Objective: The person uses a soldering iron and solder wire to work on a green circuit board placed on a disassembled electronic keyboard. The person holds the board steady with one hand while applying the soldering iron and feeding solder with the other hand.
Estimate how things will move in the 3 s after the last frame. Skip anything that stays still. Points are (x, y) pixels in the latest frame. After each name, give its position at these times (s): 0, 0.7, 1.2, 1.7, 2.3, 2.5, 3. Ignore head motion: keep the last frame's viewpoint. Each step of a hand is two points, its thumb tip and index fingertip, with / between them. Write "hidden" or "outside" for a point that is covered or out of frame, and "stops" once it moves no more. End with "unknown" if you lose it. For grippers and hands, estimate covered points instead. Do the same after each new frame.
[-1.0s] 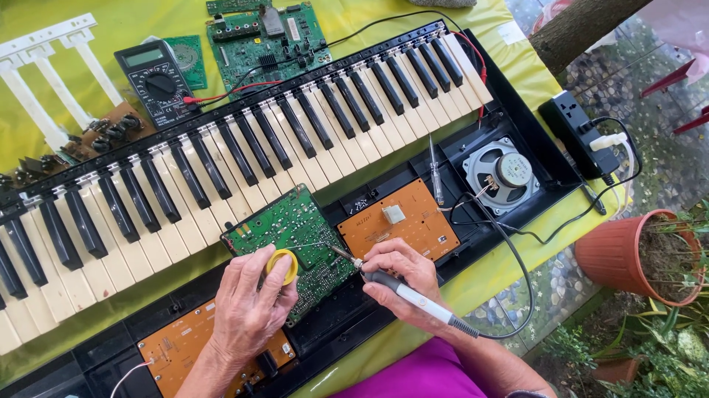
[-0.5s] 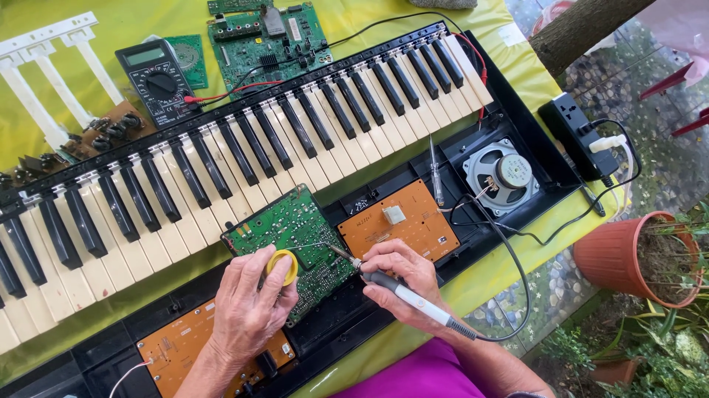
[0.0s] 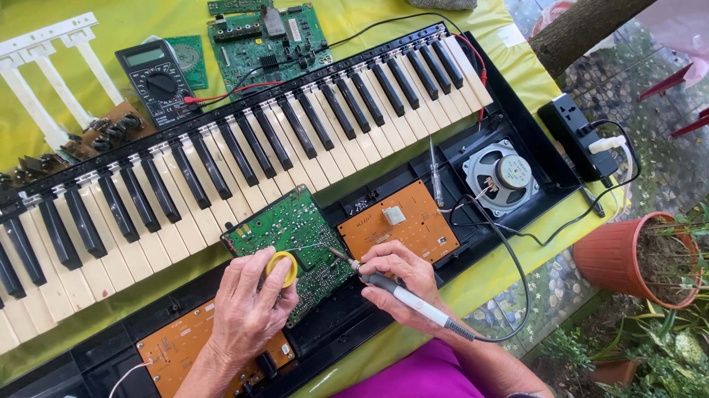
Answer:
right hand: (363, 290)/(362, 272) (366, 291)/(364, 272) (364, 292)/(363, 273) (364, 299)/(359, 277) (362, 302)/(357, 278) stops

